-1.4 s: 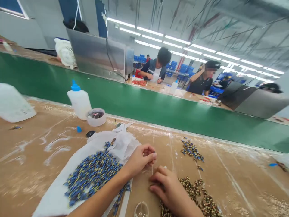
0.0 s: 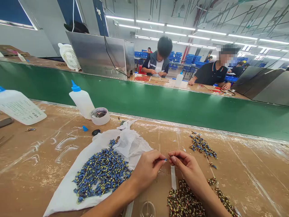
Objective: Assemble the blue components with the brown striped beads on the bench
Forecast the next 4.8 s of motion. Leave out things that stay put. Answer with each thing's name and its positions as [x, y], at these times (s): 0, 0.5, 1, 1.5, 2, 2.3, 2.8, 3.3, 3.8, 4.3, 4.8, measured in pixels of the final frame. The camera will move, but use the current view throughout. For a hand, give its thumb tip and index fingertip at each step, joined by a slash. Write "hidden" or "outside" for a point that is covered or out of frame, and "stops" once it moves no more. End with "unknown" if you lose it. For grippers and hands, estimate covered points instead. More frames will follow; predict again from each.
left hand: [165, 161]/[166, 163] [164, 162]/[165, 164] [159, 164]/[163, 169] [161, 165]/[163, 170] [163, 158]/[159, 167] [164, 159]/[160, 168] [162, 161]/[161, 170] [161, 163]/[163, 172] [163, 161]/[162, 168] [161, 159]/[160, 167] [161, 162]/[160, 169]
right hand: [172, 157]/[169, 156] [168, 160]/[168, 161] [166, 164]/[169, 169] [165, 163]/[166, 166] [166, 158]/[165, 160] [166, 157]/[166, 159] [165, 159]/[166, 164] [164, 160]/[165, 165] [165, 159]/[165, 163] [165, 158]/[166, 162] [165, 160]/[167, 165]

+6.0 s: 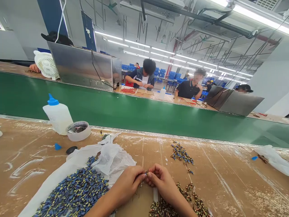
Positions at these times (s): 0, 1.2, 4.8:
right hand: [148, 173]/[150, 177] [147, 174]/[150, 181] [173, 161]/[176, 171]

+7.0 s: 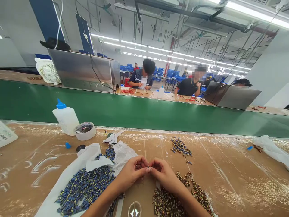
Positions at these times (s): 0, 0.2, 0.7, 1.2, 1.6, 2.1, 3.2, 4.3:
small blue component: hidden hidden [151, 170] [148, 165] stops
right hand: [148, 169]/[149, 172] [151, 167]/[151, 171] [150, 169]/[150, 174] [150, 171]/[154, 178] [139, 212]/[138, 201] [136, 208]/[138, 204] [135, 208]/[135, 205] [136, 210]/[133, 208]

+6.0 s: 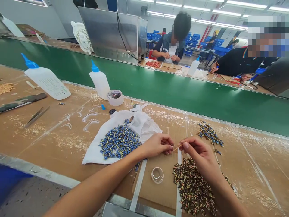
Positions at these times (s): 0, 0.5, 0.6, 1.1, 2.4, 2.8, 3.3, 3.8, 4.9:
thin wooden glue pick: [178, 147] [177, 143] [177, 144] [176, 142] [174, 140] [179, 138] [170, 157] [162, 171] [157, 170]
small blue component: [173, 149] [173, 148] [173, 148] [173, 146] [171, 142] stops
left hand: [176, 149]/[175, 148] [176, 150]/[174, 149] [176, 150]/[174, 149] [175, 150]/[174, 149] [173, 147]/[171, 148] [172, 146]/[171, 145] [171, 145]/[172, 144] [171, 147]/[173, 146] [173, 145]/[172, 144]
right hand: [184, 145]/[181, 146] [182, 143]/[180, 143] [182, 144]/[180, 144] [180, 144]/[178, 145] [178, 140]/[176, 144] [186, 137]/[183, 140] [176, 154]/[173, 155] [168, 168]/[166, 172] [172, 154]/[169, 156]

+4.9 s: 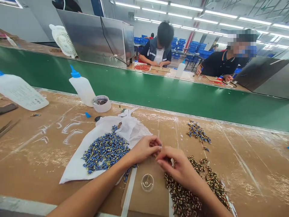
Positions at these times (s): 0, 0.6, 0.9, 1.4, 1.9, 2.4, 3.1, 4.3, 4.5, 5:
brown striped bead: hidden hidden [189, 151] [181, 140] [182, 136] [177, 137] [171, 137] [165, 144] [165, 146] [164, 148]
left hand: [163, 149]/[163, 148] [163, 148]/[161, 147] [163, 148]/[161, 146] [162, 148]/[159, 146] [161, 149]/[160, 147] [161, 148]/[159, 146] [161, 145]/[161, 146] [160, 145]/[160, 150] [159, 147]/[160, 152] [158, 151]/[159, 154]
right hand: [161, 159]/[159, 162] [195, 157]/[191, 157] [193, 152]/[193, 153] [183, 139]/[179, 138] [184, 138]/[179, 132] [179, 137]/[175, 137] [173, 138]/[170, 137] [165, 147]/[165, 148] [164, 148]/[166, 151] [164, 150]/[166, 155]

